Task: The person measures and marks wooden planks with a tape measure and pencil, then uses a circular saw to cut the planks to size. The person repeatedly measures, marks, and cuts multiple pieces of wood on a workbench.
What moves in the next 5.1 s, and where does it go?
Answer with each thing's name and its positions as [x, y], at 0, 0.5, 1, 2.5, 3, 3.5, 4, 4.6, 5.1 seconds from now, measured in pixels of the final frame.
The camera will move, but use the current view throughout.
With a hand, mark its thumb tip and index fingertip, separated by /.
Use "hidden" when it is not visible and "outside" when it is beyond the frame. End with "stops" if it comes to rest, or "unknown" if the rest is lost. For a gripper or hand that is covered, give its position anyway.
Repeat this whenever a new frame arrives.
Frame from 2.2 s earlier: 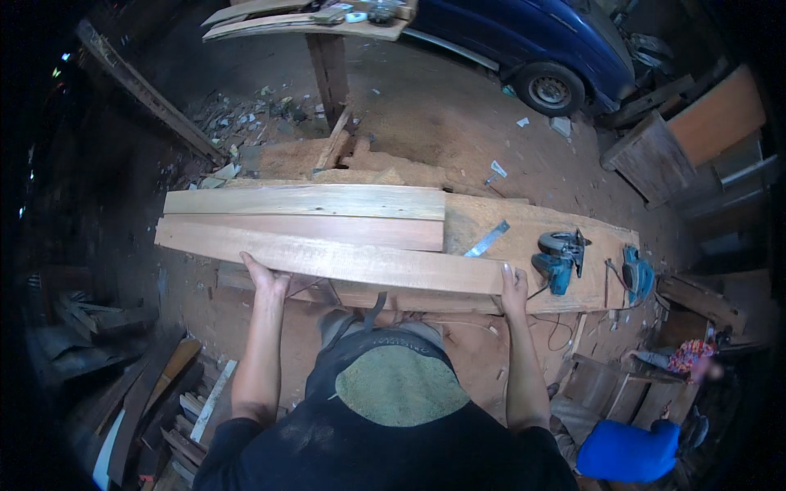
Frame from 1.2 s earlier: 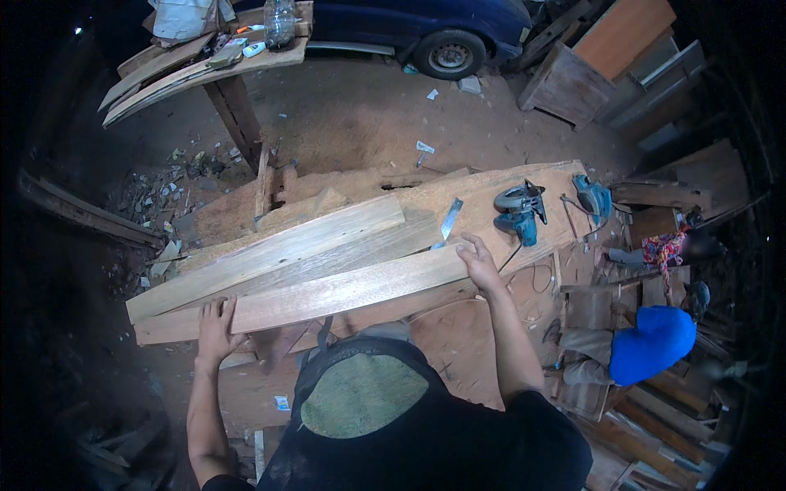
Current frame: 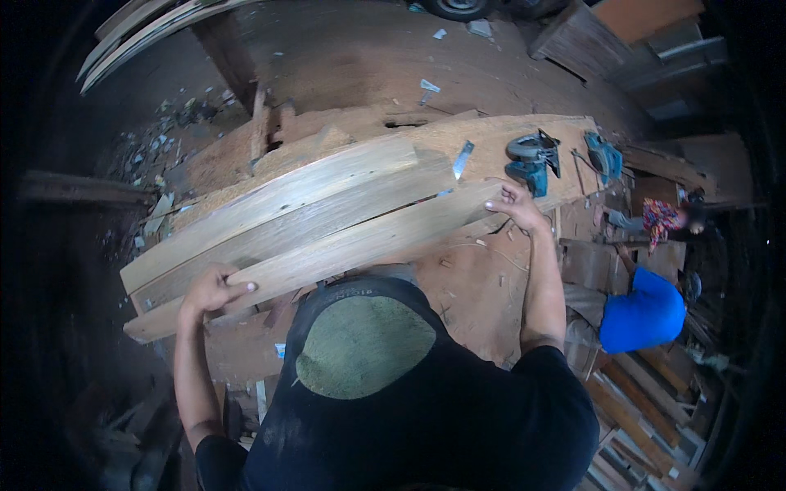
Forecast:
long pinkish wooden plank: [325, 258] [292, 255] [285, 226] [248, 253] [242, 265] [269, 260] [232, 263] [279, 191] [275, 195]
left hand: [255, 288]/[243, 287] [356, 248]/[334, 247] [306, 224]/[291, 222] [205, 277]/[218, 275] [184, 295]/[189, 279] [161, 315]/[164, 304] [119, 310]/[122, 292] [168, 245]/[179, 239] [216, 242]/[191, 212]
right hand: [489, 205]/[487, 186] [544, 174]/[542, 173] [532, 149]/[533, 150] [391, 212]/[401, 206] [402, 229]/[409, 199] [427, 190]/[413, 177] [432, 209]/[426, 185] [430, 139]/[433, 132] [428, 139]/[426, 136]

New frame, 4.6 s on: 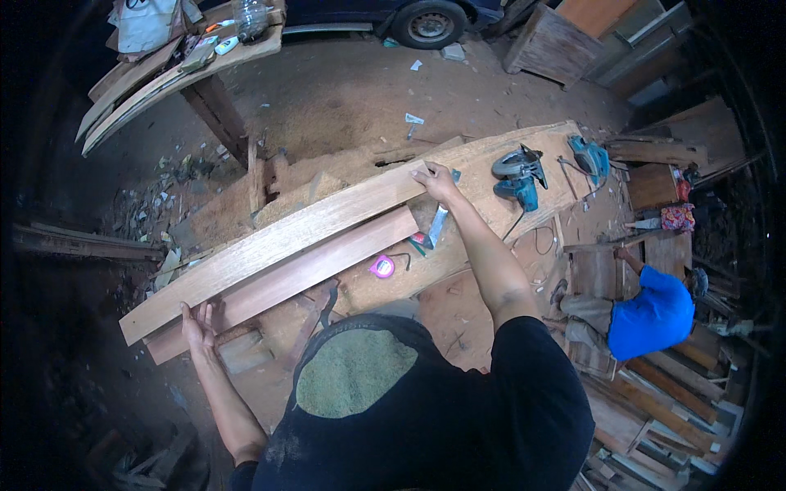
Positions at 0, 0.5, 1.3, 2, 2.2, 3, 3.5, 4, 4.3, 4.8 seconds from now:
long pinkish wooden plank: [276, 243] [276, 249] [298, 269] [313, 271] [296, 281] [306, 291] [309, 281] [311, 266] [303, 260] [305, 258]
cross-shaped wooden saw guide: [309, 322] [309, 322] [309, 322] [309, 322] [309, 322] [307, 326] [335, 322] [493, 289] [504, 265] [486, 228]
left hand: [179, 303]/[189, 297] [224, 296]/[197, 270] [249, 323]/[227, 287] [252, 331]/[237, 295] [251, 323]/[234, 293] [283, 315]/[267, 281] [294, 306]/[276, 270] [342, 275]/[332, 236] [336, 277]/[327, 237] [368, 261]/[355, 219]
right hand: [410, 174]/[412, 166] [408, 174]/[407, 171] [432, 194]/[426, 196] [434, 207]/[429, 207] [437, 207]/[433, 205] [344, 310]/[337, 302] [374, 311]/[364, 298] [500, 331]/[507, 327] [499, 295]/[497, 299] [487, 282]/[487, 280]

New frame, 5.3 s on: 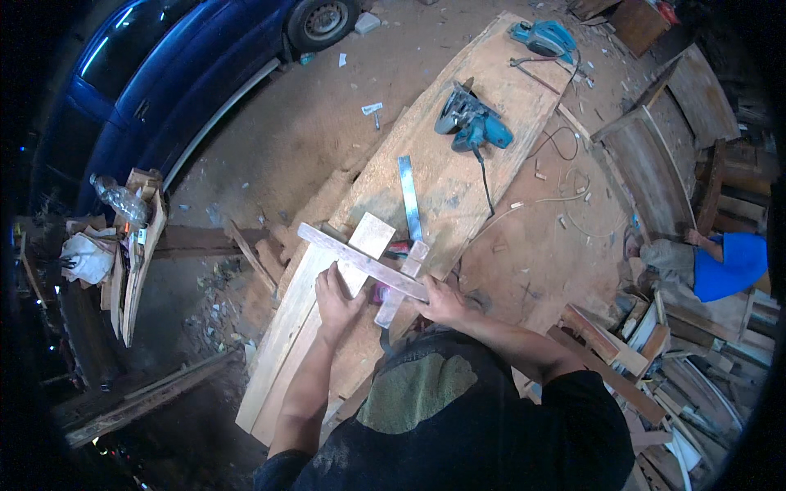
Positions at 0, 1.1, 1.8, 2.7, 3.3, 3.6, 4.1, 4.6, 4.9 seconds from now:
long pinkish wooden plank: [325, 313] [311, 330] stops
cross-shaped wooden saw guide: [368, 264] [350, 257] [353, 255] [343, 252] [339, 253] [341, 254] [337, 251] [331, 249] [331, 248]
teal circular saw: [472, 119] [472, 119] [505, 111] [425, 268] [413, 273] [413, 274] [407, 271] [406, 267] [403, 265]
left hand: [362, 289]/[332, 261] [375, 301]/[340, 261] stops
right hand: [413, 301]/[422, 281] [456, 169]/[454, 160] [487, 125]/[492, 114] [439, 305]/[439, 284] [429, 311]/[430, 289] [430, 308]/[432, 290] [423, 307]/[425, 287] [429, 309]/[432, 291] [433, 309]/[430, 291]

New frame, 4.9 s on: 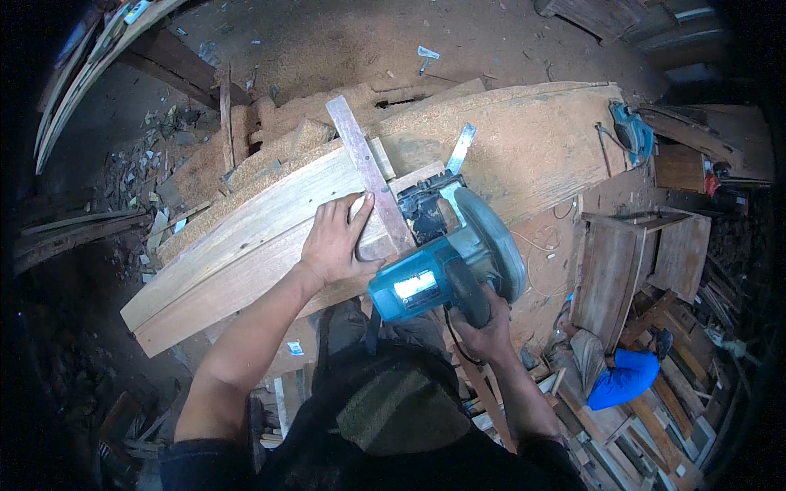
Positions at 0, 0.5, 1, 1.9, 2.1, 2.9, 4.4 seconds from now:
cross-shaped wooden saw guide: [373, 178] [369, 175] [370, 174] [366, 174] [361, 172] [340, 149] [380, 210]
teal circular saw: [448, 249] [445, 244] [441, 241] [451, 238] [454, 235] [460, 224] [574, 167]
left hand: [381, 262]/[370, 194] [381, 262]/[369, 195] [375, 260]/[370, 196] [369, 259]/[365, 204] [365, 262]/[363, 206] [353, 271]/[354, 222] [374, 266]/[359, 199]
right hand: [456, 312]/[460, 291] [453, 309]/[457, 288] [450, 299]/[454, 282] [427, 288]/[436, 262] [417, 285]/[427, 258] [404, 272]/[415, 238] [545, 167]/[551, 162]

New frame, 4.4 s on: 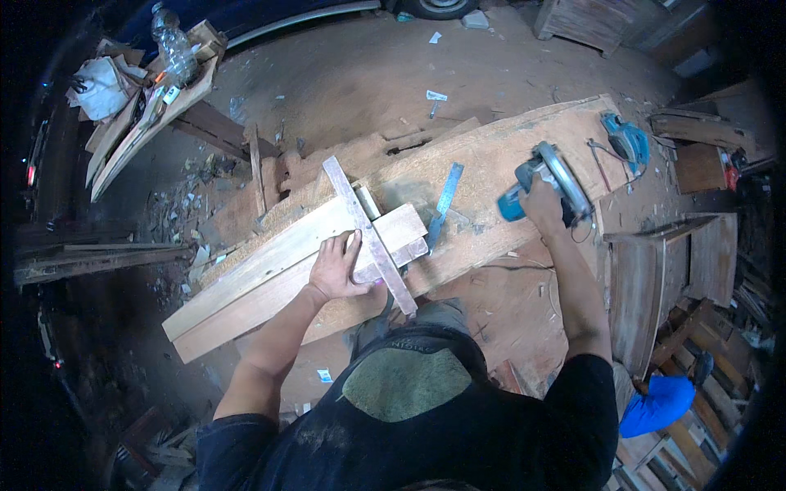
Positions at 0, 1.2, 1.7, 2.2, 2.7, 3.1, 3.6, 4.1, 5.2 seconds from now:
long pinkish wooden plank: [295, 280] [295, 280] [280, 288] [256, 295] [138, 303] [135, 319] [201, 327] [234, 302] [249, 301]
cross-shaped wooden saw guide: [371, 239] [471, 215] [467, 222] stops
left hand: [370, 286]/[356, 231] [367, 267]/[353, 226] [358, 279]/[338, 232] [274, 312]/[245, 268] [150, 290]/[184, 261] [52, 330]/[54, 309] [181, 328]/[178, 320] [223, 331]/[234, 314] [194, 333]/[196, 331]
right hand: [525, 191]/[532, 186] [468, 252]/[471, 254] [424, 214]/[421, 212] [426, 182]/[422, 178] unknown

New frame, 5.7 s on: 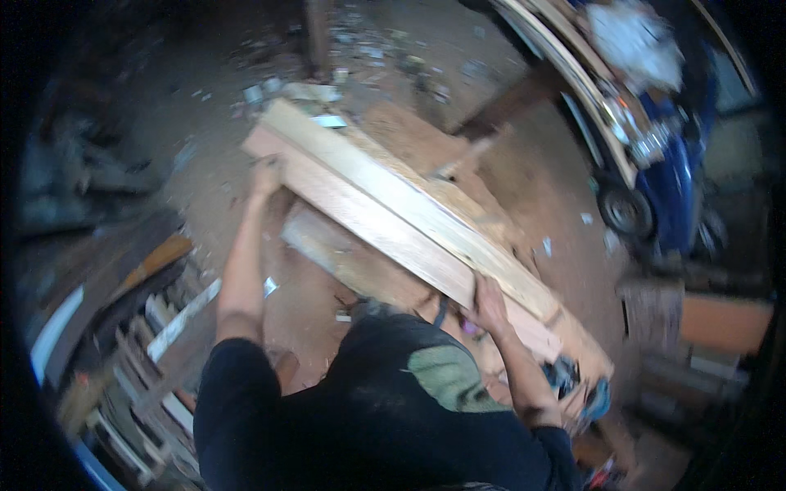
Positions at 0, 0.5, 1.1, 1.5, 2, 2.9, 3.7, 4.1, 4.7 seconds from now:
long pinkish wooden plank: [399, 239] [419, 263] stops
pink tape measure: [470, 327] [463, 324] [454, 321] [449, 333] [428, 273] [484, 298] [554, 350] [561, 350] [562, 348]
left hand: [280, 160]/[277, 157] [266, 153]/[263, 153] [266, 148]/[260, 163] [267, 152]/[259, 164] [411, 264]/[412, 262] [275, 158]/[272, 157] [397, 184]/[385, 157] [548, 347]/[558, 332] [545, 348]/[542, 341]
right hand: [461, 306]/[476, 270] [459, 301]/[474, 269] [450, 321]/[463, 314] [454, 328]/[447, 323] [418, 275]/[428, 267] [474, 297]/[482, 296] [547, 352]/[554, 346] [555, 354]/[560, 347] [557, 352]/[562, 343]

